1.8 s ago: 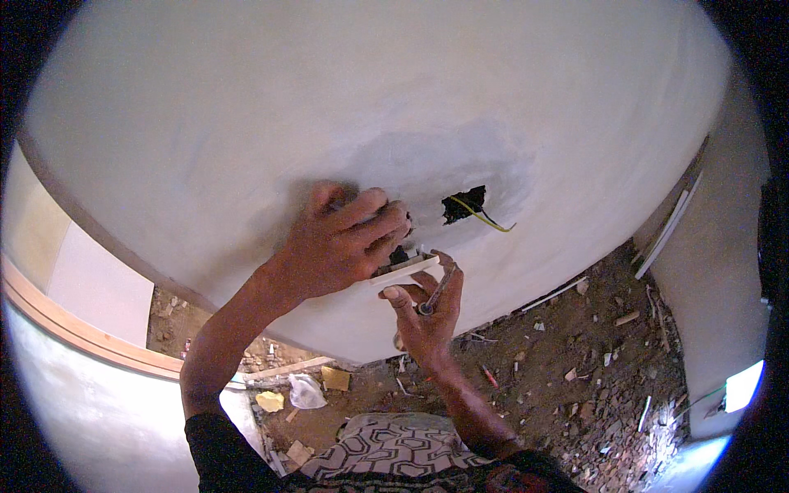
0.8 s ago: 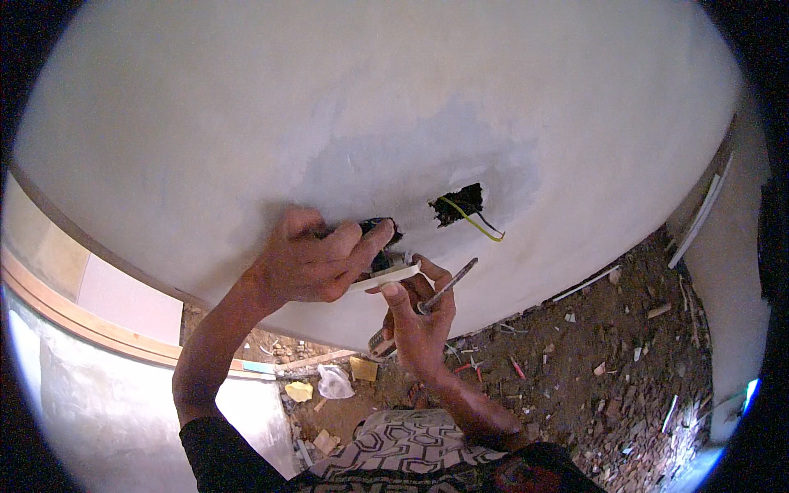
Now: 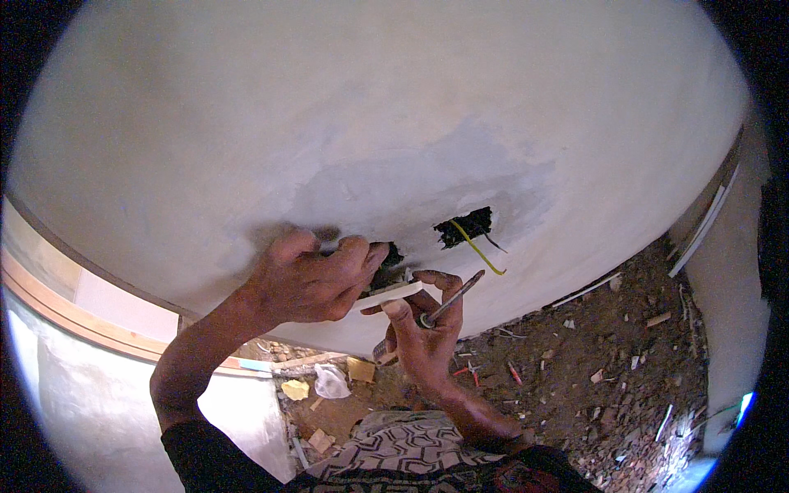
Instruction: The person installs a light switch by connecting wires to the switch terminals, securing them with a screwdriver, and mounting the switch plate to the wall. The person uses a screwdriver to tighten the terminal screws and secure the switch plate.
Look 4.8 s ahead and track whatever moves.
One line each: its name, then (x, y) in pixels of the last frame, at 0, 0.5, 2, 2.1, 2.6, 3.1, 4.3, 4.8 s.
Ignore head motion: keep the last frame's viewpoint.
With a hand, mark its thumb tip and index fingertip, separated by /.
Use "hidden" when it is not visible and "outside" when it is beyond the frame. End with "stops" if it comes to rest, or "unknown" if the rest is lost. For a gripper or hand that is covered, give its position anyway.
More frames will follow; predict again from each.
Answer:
white light switch plate: (388, 295) (388, 283) (418, 287) (421, 290) (421, 289) (422, 282) (431, 280) (424, 280)
screwdriver: (428, 319) (435, 312) (473, 305) (474, 304) (471, 301) (474, 296) (496, 301) (482, 303)
left hand: (349, 275)/(374, 248) (338, 289)/(344, 263) (392, 305)/(379, 291) (397, 307)/(383, 292) (391, 305)/(378, 289) (384, 304)/(384, 293) (387, 305)/(378, 285) (384, 301)/(379, 284)
right hand: (387, 302)/(419, 274) (394, 289)/(423, 271) (445, 285)/(442, 274) (446, 281)/(444, 268) (444, 278)/(443, 267) (440, 279)/(446, 266) (466, 281)/(467, 268) (461, 272)/(455, 265)

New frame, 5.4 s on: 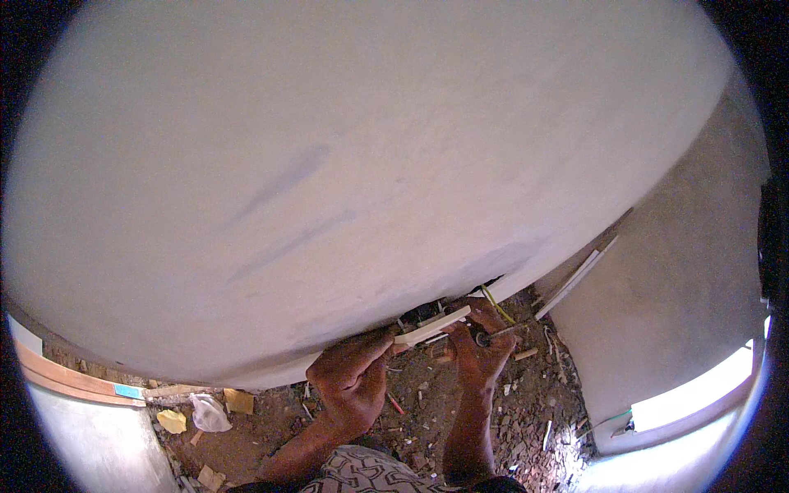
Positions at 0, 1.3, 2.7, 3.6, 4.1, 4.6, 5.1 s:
screwdriver: (483, 339) (462, 341) (510, 325) (483, 337) (486, 335) (470, 338) (556, 296)
right hand: (441, 326)/(456, 311) (467, 336)/(450, 294) (471, 299)/(469, 303) (455, 321)/(453, 307) (453, 326)/(458, 310) (487, 340)/(454, 304) (480, 321)/(450, 292)

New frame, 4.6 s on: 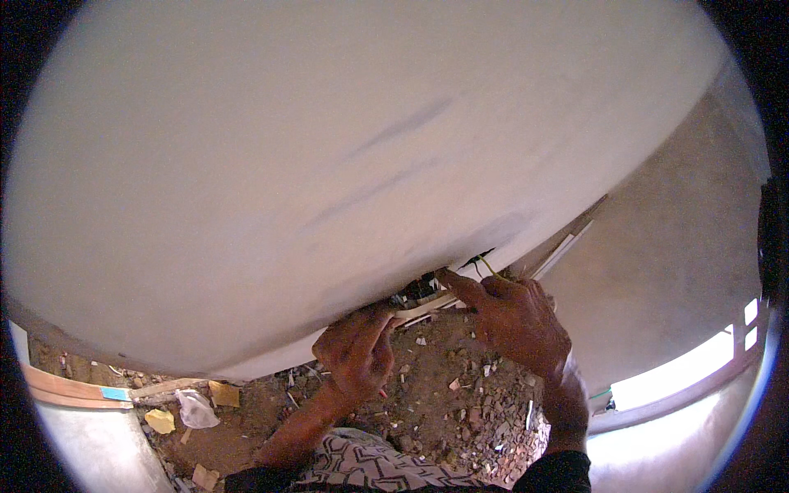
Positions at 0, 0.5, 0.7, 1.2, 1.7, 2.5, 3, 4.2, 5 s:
screwdriver: (466, 309) (545, 267) (545, 266) (544, 265) (542, 261) (543, 263) (507, 312) (469, 315) (477, 314)
right hand: (482, 311)/(450, 276) (474, 293)/(445, 266) (471, 293)/(445, 268) (471, 294)/(444, 270) (465, 287)/(444, 270) (474, 294)/(446, 275) (491, 299)/(469, 278) (435, 305)/(434, 294) (447, 297)/(452, 288)

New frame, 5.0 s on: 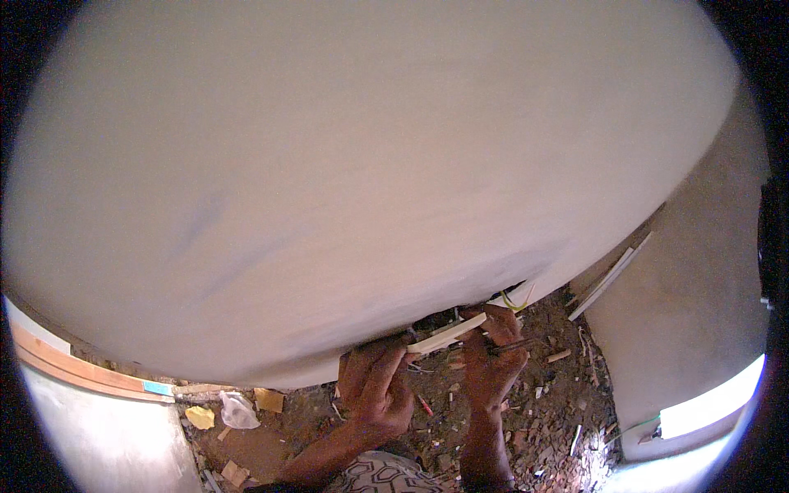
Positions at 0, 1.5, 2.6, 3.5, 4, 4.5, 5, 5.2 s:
white light switch plate: (448, 334) (441, 324) (429, 293) (446, 289) (453, 291) (461, 293) (474, 301) (477, 304)
screwdriver: (496, 350) (494, 339) (491, 304) (495, 308) (497, 316) (504, 321) (511, 326) (512, 330)
left hand: (393, 366)/(400, 343) (393, 347)/(399, 336) (395, 318)/(390, 309) (403, 314)/(404, 306) (412, 321)/(407, 316) (420, 328)/(412, 319) (431, 339)/(423, 320) (433, 345)/(424, 322)
right hand: (465, 331)/(470, 322) (464, 320)/(471, 317) (450, 290)/(461, 291) (463, 286)/(474, 290) (472, 286)/(482, 291) (478, 295)/(486, 295) (492, 298)/(497, 303) (492, 302)/(497, 307)

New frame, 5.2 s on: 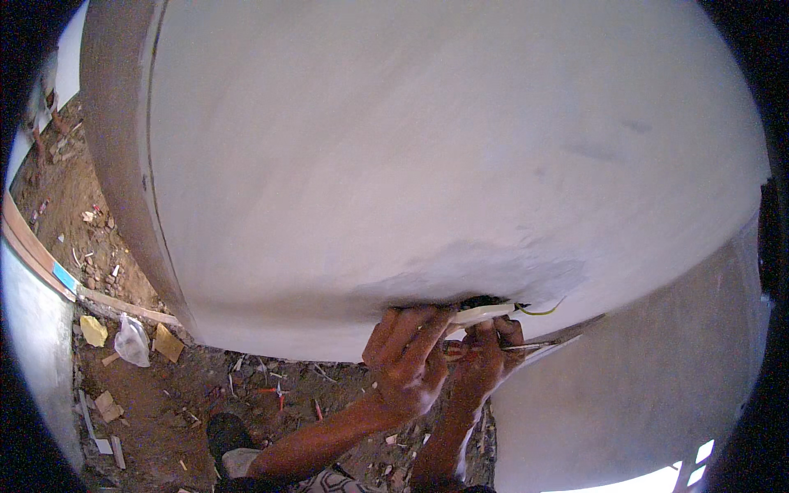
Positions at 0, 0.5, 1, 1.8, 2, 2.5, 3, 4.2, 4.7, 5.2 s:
white light switch plate: (482, 313) (477, 319) (465, 323) (406, 328) (402, 330) (409, 306) (431, 288) (451, 288) (454, 290) (462, 295)
screwdriver: (494, 349) (491, 352) (484, 348) (459, 351) (462, 353) (458, 348) (462, 328) (472, 330) (471, 331) (475, 347)
left hand: (433, 338)/(448, 309) (432, 331)/(436, 322) (423, 329)/(430, 315) (367, 335)/(372, 326) (359, 336)/(363, 328) (374, 318)/(378, 302) (396, 299)/(399, 285) (420, 296)/(412, 297) (416, 296)/(416, 305) (419, 308)/(418, 308)
right hand: (485, 319)/(488, 325) (480, 321)/(486, 328) (469, 324)/(479, 330) (434, 326)/(445, 327) (438, 328)/(447, 330) (439, 316)/(449, 320) (443, 299)/(451, 304) (456, 295)/(459, 299) (457, 297)/(461, 299) (455, 304)/(468, 305)

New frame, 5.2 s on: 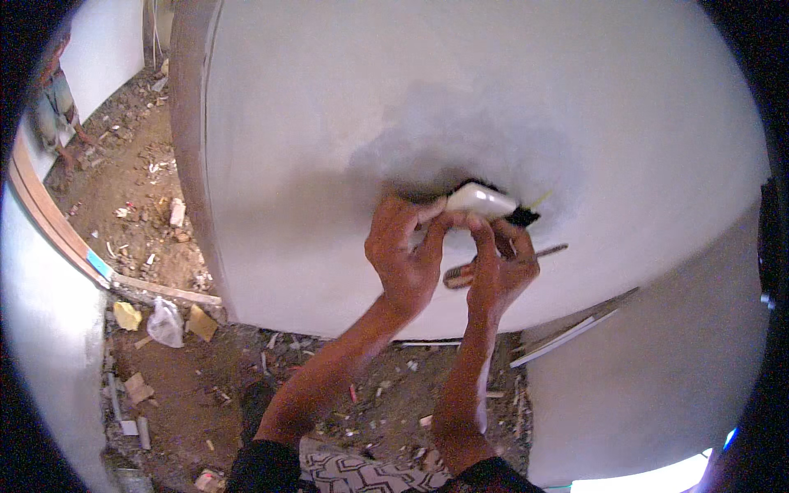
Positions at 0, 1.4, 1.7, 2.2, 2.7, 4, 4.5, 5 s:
white light switch plate: (481, 203) (455, 211) (466, 215) (465, 215) (459, 212) (461, 234) (450, 241) (442, 246)
screwdriver: (502, 265) (468, 265) (480, 269) (470, 267) (461, 266) (472, 282) (465, 287) (476, 288)
left hand: (440, 214)/(439, 207) (360, 173)/(402, 180) (334, 215)/(351, 210) (444, 199)/(448, 186) (438, 178)/(439, 178) (420, 242)/(427, 218) (406, 246)/(418, 223) (395, 246)/(412, 223)
right hand: (477, 219)/(491, 224) (419, 220)/(481, 212) (432, 225)/(489, 218) (429, 219)/(484, 218) (420, 215)/(487, 215) (444, 247)/(473, 236) (438, 251)/(465, 244) (457, 257)/(466, 251)

